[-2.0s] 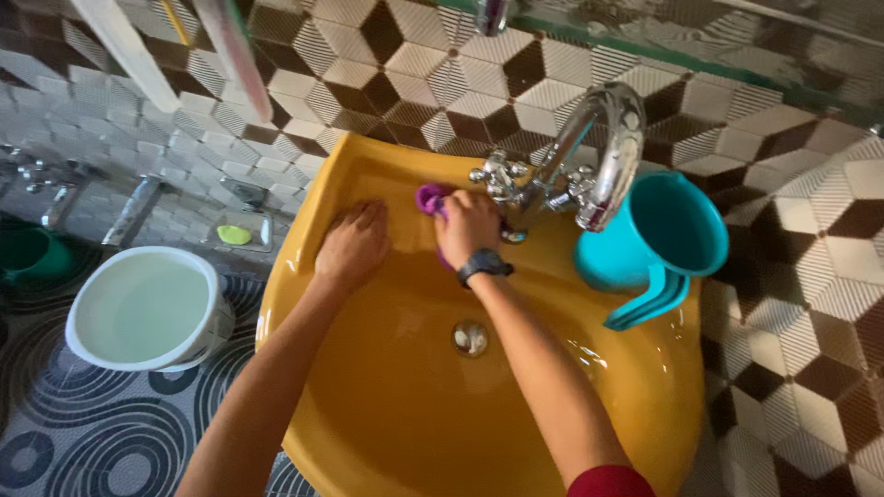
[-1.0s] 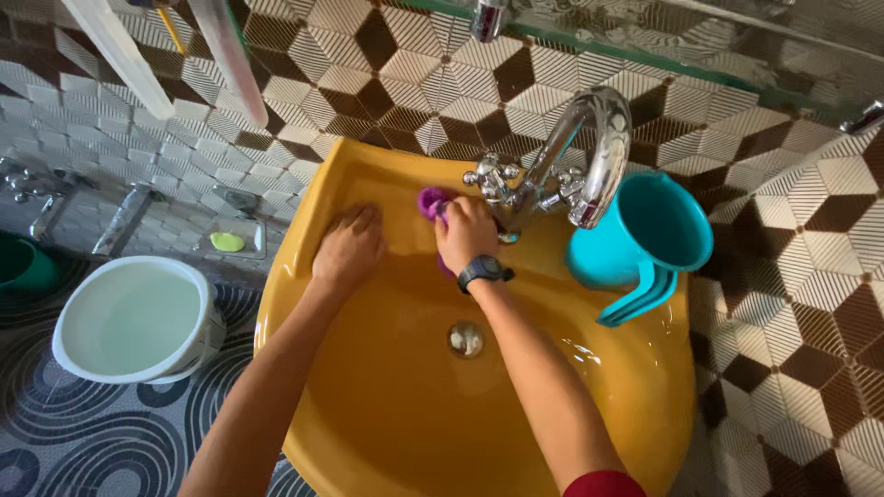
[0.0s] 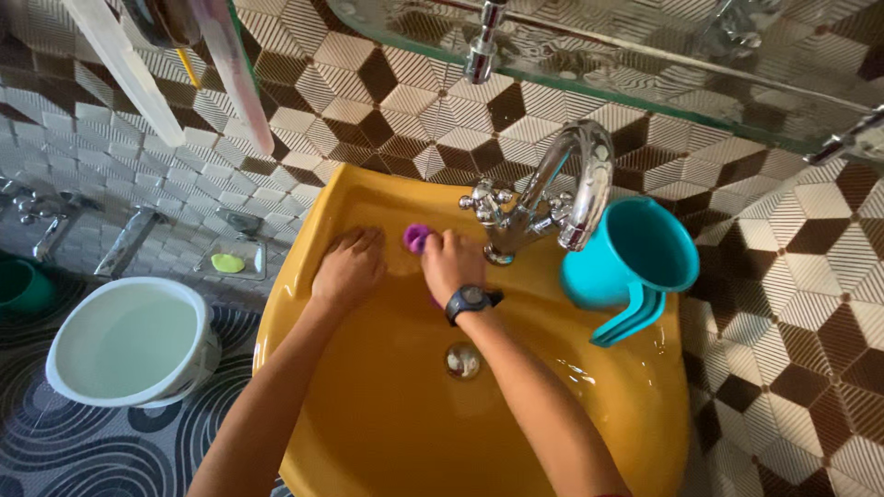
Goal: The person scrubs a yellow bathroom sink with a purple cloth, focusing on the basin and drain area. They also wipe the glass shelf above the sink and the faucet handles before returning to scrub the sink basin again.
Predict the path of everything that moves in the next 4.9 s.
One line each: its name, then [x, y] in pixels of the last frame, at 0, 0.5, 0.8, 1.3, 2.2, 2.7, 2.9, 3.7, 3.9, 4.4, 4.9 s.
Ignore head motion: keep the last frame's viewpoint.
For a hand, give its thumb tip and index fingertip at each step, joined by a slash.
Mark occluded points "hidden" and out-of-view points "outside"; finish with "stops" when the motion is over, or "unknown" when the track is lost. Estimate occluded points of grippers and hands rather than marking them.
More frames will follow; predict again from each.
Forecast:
purple cloth: [417, 239] [449, 291] [740, 45] [656, 65] [679, 51] [660, 73] [642, 49] [577, 49] [629, 87] [624, 88] [603, 59]
left hand: [381, 261]/[380, 235] [422, 291]/[416, 279] [494, 75]/[508, 38] [459, 44]/[459, 36] [467, 25]/[457, 36] [471, 13]/[462, 29] [464, 13]/[455, 28] [480, 10]/[484, 11] [478, 9]/[468, 24] [480, 0]/[478, 9] [473, 0]/[454, 26]
right hand: [427, 254]/[435, 247] [435, 270]/[445, 263] outside/[755, 16] [614, 60]/[606, 48] [652, 40]/[656, 10] [622, 75]/[595, 31] [596, 58]/[586, 12] [561, 59]/[538, 28] [606, 81]/[575, 66] [599, 89]/[571, 69] [570, 62]/[553, 34]

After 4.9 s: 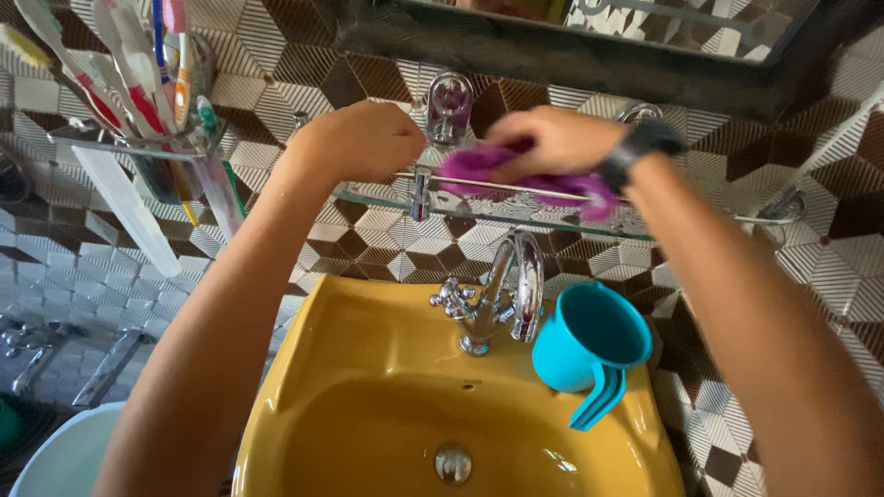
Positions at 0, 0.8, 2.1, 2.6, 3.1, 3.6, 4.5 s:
purple cloth: [525, 177] [499, 175] [550, 184] [595, 175] [586, 173] [540, 166] [601, 179]
left hand: [411, 147]/[400, 162] [406, 137]/[407, 150] [414, 141]/[401, 157] [410, 133]/[420, 103] [408, 134]/[397, 146] [412, 133]/[390, 150] [420, 138]/[412, 138]
right hand: [497, 183]/[485, 159] [473, 178]/[466, 147] [531, 185]/[524, 162] [566, 184]/[555, 155] [559, 174]/[560, 147] [509, 170]/[507, 140] [571, 180]/[569, 153]

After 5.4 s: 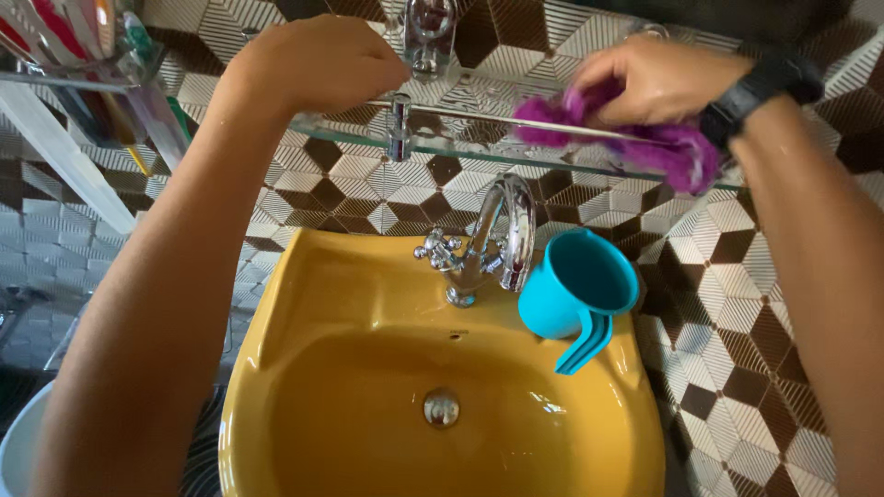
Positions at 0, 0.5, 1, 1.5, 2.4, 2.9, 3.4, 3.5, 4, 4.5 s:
purple cloth: [615, 134] [614, 120] [550, 118] [628, 137] [594, 111] [610, 125] [632, 130] [625, 127] [620, 119] [581, 123]
right hand: [579, 130]/[562, 111] [581, 126]/[576, 95] [521, 118]/[517, 81] [596, 124]/[581, 104] [561, 105]/[559, 66] [576, 111]/[558, 93] [587, 110]/[569, 85] [589, 109]/[560, 85] [570, 112]/[568, 88] [549, 111]/[539, 92]

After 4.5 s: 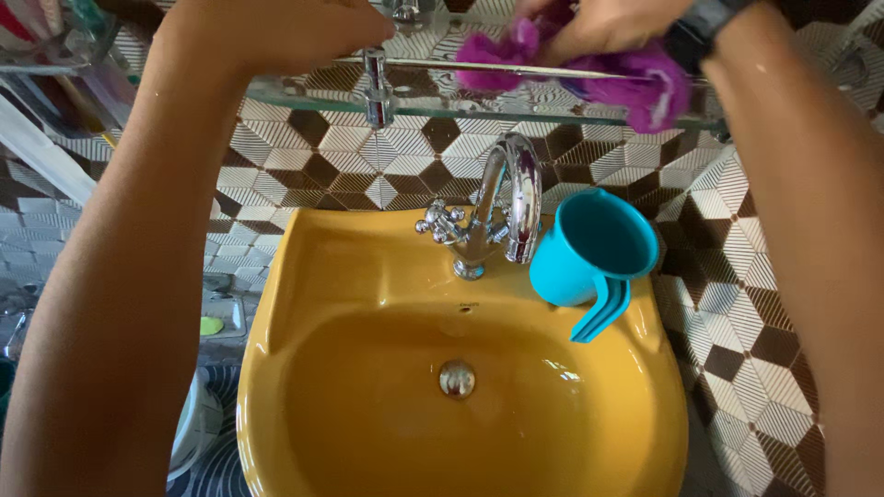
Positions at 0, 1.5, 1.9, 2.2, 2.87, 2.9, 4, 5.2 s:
purple cloth: [580, 72] [649, 81] [557, 65] [650, 79] [631, 64] [633, 63] [554, 59] [643, 67]
left hand: [380, 23]/[356, 21] [371, 19]/[345, 31] [373, 23]/[351, 27] [369, 20]/[345, 33] [366, 28]/[342, 45] [363, 29]/[339, 48] [377, 35]/[376, 30] [365, 23]/[363, 25]
right hand: [543, 61]/[531, 40] [613, 67]/[580, 40] [530, 53]/[516, 27] [612, 62]/[598, 41] [594, 66]/[582, 36] [596, 66]/[583, 35] [523, 67]/[521, 40] [616, 62]/[591, 28]

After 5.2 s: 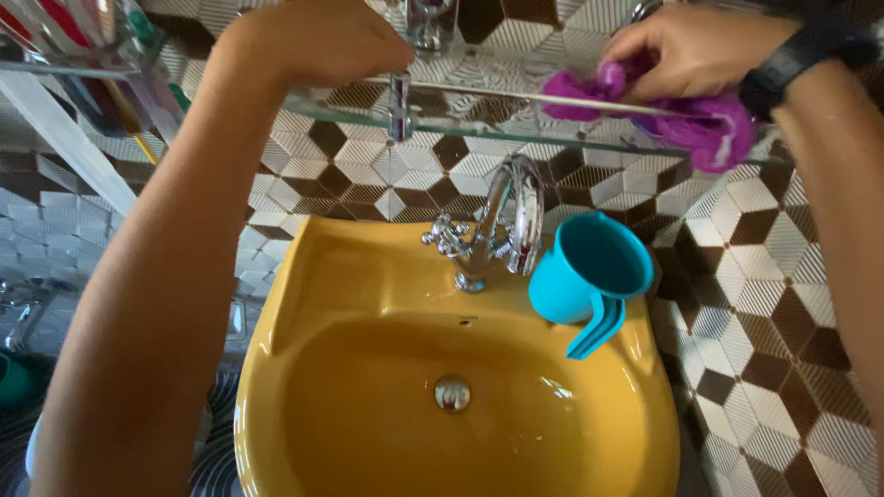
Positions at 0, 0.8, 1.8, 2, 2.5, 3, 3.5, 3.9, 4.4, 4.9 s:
purple cloth: [649, 110] [631, 104] [640, 105] [577, 115] [649, 120] [721, 115] [657, 119] [670, 120] [675, 130] [682, 139]
left hand: [403, 58]/[398, 59] [404, 64]/[391, 65] [408, 61]/[402, 61] [410, 70]/[413, 64] [400, 67]/[400, 62] [392, 62]/[397, 60] [409, 69]/[410, 52] [595, 85]/[601, 74] [595, 116]/[586, 112] [520, 115]/[522, 100]
right hand: [625, 104]/[603, 73] [599, 104]/[601, 76] [601, 107]/[604, 83] [556, 108]/[554, 90] [619, 116]/[622, 91] [695, 108]/[704, 71] [657, 106]/[654, 80] [660, 120]/[658, 86] [664, 126]/[661, 100] [664, 142]/[664, 120]

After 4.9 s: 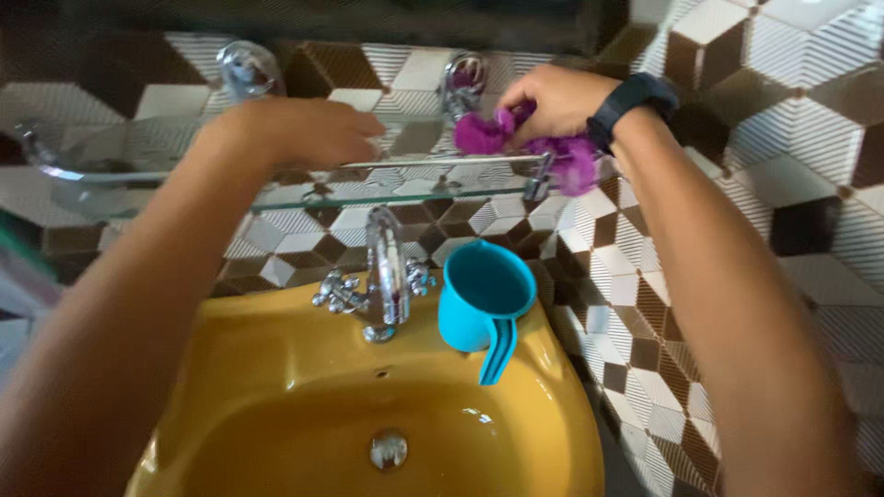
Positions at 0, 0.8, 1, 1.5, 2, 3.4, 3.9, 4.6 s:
purple cloth: [528, 142] [567, 152] [564, 146] [532, 140] [470, 133] [446, 136] [415, 138] [363, 327]
left hand: [370, 153]/[373, 137] [370, 144]/[376, 129] [372, 147]/[370, 149] [380, 138]/[383, 118] [358, 123]/[369, 122] [267, 138]/[277, 132] [271, 147]/[259, 140] [304, 331]/[303, 299]
right hand: [513, 149]/[509, 129] [548, 145]/[519, 141] [538, 147]/[526, 147] [496, 156]/[482, 141] [433, 147]/[425, 124] [414, 140]/[406, 120] [382, 150]/[366, 113] [382, 333]/[374, 302]

